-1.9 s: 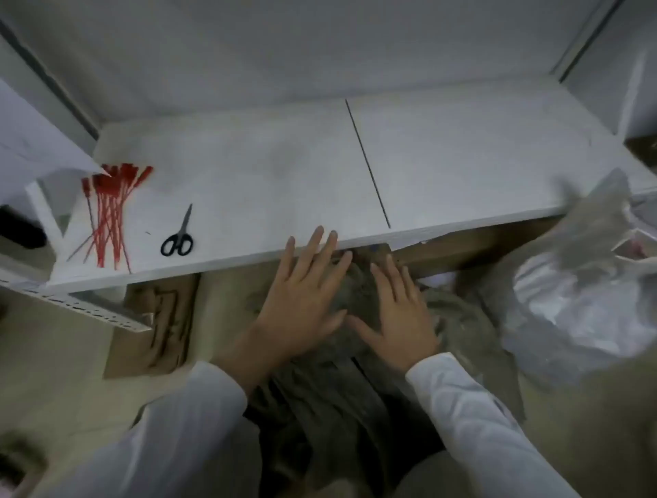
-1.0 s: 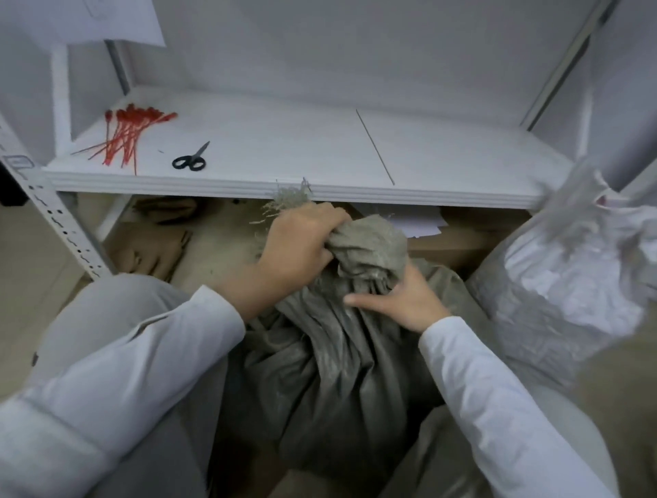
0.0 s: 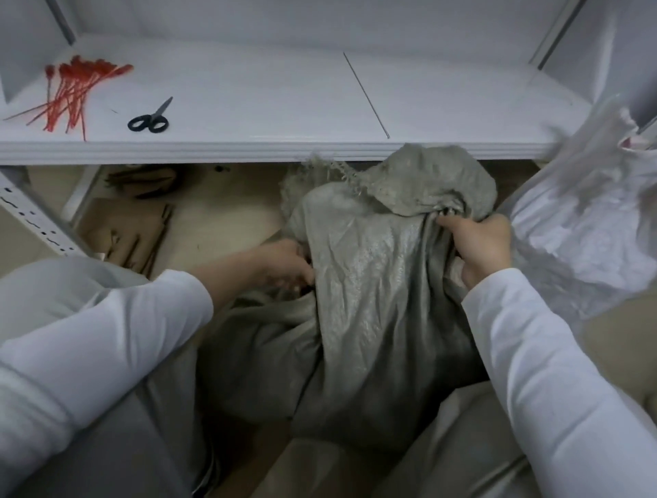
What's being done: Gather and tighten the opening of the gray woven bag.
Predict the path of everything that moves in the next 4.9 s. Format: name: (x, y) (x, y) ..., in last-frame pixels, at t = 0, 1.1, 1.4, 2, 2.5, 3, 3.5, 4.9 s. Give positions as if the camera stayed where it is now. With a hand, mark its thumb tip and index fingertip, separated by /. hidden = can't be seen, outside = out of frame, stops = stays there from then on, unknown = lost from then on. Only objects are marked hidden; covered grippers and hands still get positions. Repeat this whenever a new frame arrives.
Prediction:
gray woven bag: (359, 308) (340, 291) (349, 278) (338, 272) (351, 275) (343, 281) (346, 269) (342, 281)
left hand: (315, 290)/(311, 282) (301, 240)/(294, 226) (346, 234)/(339, 225) (314, 172)/(313, 159) (312, 204)/(307, 192) (333, 231)/(332, 232) (325, 157)/(342, 164) (332, 170)/(327, 177)
right hand: (435, 216)/(449, 210) (389, 246)/(390, 208) (399, 242)/(398, 195) (347, 223)/(353, 203) (458, 200)/(465, 197) (436, 175)/(417, 168) (462, 169)/(446, 158) (361, 243)/(376, 181)

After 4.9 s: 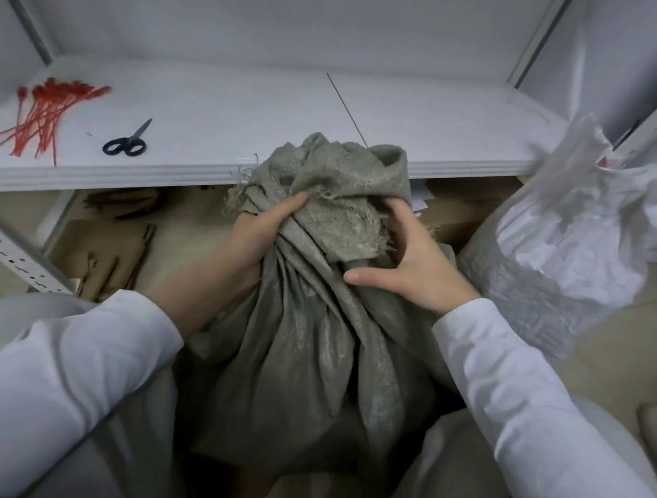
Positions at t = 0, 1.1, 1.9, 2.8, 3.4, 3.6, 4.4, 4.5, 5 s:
gray woven bag: (323, 318) (326, 321) (329, 299) (338, 290) (302, 276) (295, 269) (299, 257) (311, 259) (310, 268)
left hand: (313, 196)/(309, 202) (325, 263)/(327, 234) (310, 199)/(327, 184) (290, 178)/(289, 170) (308, 190)/(309, 171) (283, 268)/(269, 207) (309, 210)/(275, 144) (319, 199)/(290, 147) (238, 146)/(243, 164)
right hand: (344, 274)/(359, 207) (374, 239)/(377, 233) (378, 238)/(384, 242) (472, 171)/(448, 176) (332, 217)/(340, 197) (323, 202)/(323, 174) (362, 152)/(381, 133) (373, 154)/(390, 135) (420, 139)/(426, 132)

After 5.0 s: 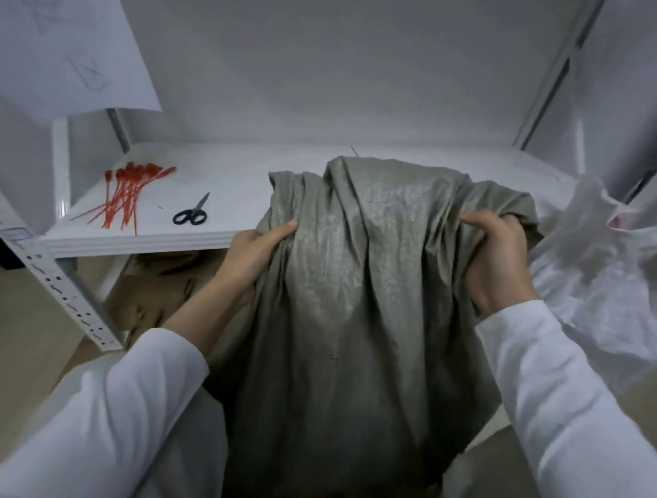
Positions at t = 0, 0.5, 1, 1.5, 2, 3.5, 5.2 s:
gray woven bag: (359, 323) (348, 344) (357, 339) (352, 346) (341, 348) (323, 346) (331, 362)
left hand: (299, 221)/(299, 234) (354, 291)/(347, 261) (363, 283)/(361, 259) (377, 296)/(367, 276) (353, 304)/(363, 290) (374, 294)/(365, 264) (364, 321)/(357, 295)
right hand: (451, 215)/(454, 207) (379, 246)/(387, 215) (399, 234)/(409, 221) (390, 210)/(377, 199) (382, 234)/(378, 232) (309, 301)/(310, 276) (346, 280)/(351, 266)

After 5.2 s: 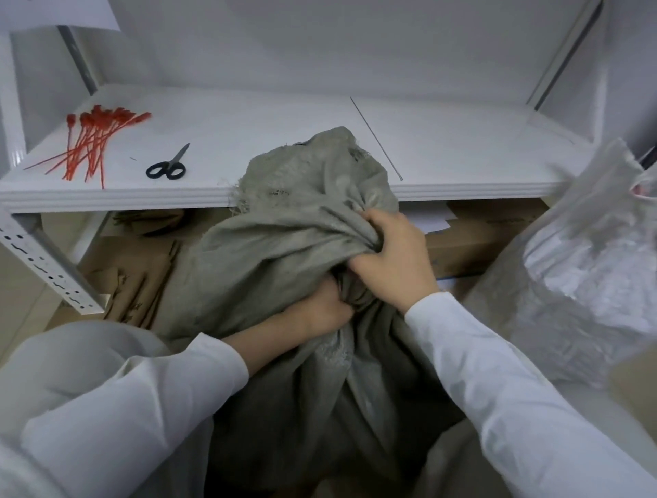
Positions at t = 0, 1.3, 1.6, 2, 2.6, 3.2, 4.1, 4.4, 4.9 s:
gray woven bag: (323, 334) (332, 334) (328, 338) (341, 321) (336, 331) (325, 317) (302, 336) (304, 330) (309, 346)
left hand: (360, 291)/(353, 263) (350, 302)/(338, 278) (353, 307)/(341, 278) (343, 291)/(326, 279) (363, 294)/(350, 272) (341, 209)/(337, 196) (338, 271)/(338, 225) (307, 230)/(294, 188) (325, 278)/(359, 246)
right hand: (342, 246)/(348, 230) (414, 211)/(453, 186) (381, 232)/(403, 245) (464, 209)/(461, 220) (338, 259)/(347, 253) (339, 241)/(349, 223) (326, 304)/(311, 297) (341, 267)/(332, 243) (347, 295)/(333, 286)

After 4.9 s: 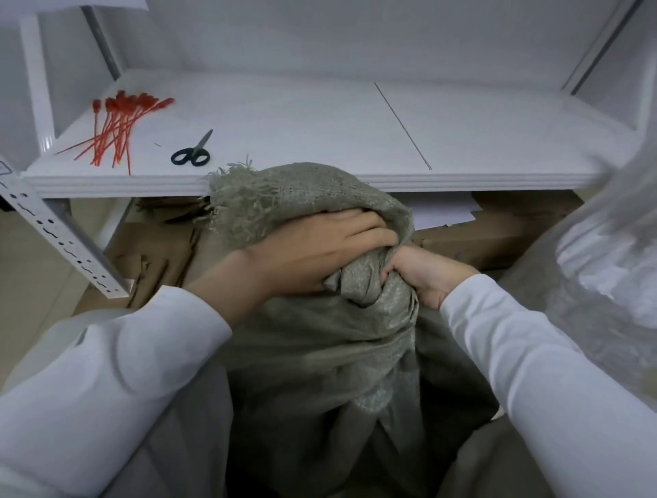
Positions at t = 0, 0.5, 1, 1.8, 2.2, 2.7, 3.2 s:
gray woven bag: (339, 339) (341, 340) (340, 352) (326, 325) (327, 333) (326, 333) (326, 342)
left hand: (356, 270)/(394, 237) (347, 249)/(376, 230) (303, 247)/(300, 246) (321, 188)/(324, 193) (324, 258)/(380, 240) (329, 242)/(336, 255) (325, 256)/(340, 252)
right hand: (377, 287)/(364, 278) (357, 286)/(347, 275) (309, 312)/(334, 288) (359, 306)/(350, 288) (369, 305)/(355, 296) (347, 300)/(344, 291) (326, 284)/(341, 257)

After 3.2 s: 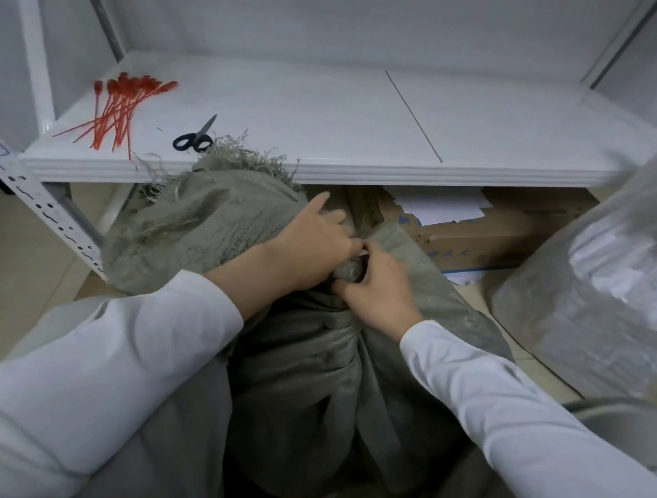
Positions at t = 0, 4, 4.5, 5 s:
gray woven bag: (328, 339) (361, 334) stops
left hand: (329, 250)/(345, 246) (371, 228)/(383, 217) (346, 246)/(348, 234) (346, 220)/(341, 201)
right hand: (330, 279)/(347, 251) (410, 233)/(396, 233) (415, 236)/(398, 235) (333, 274)/(340, 247)

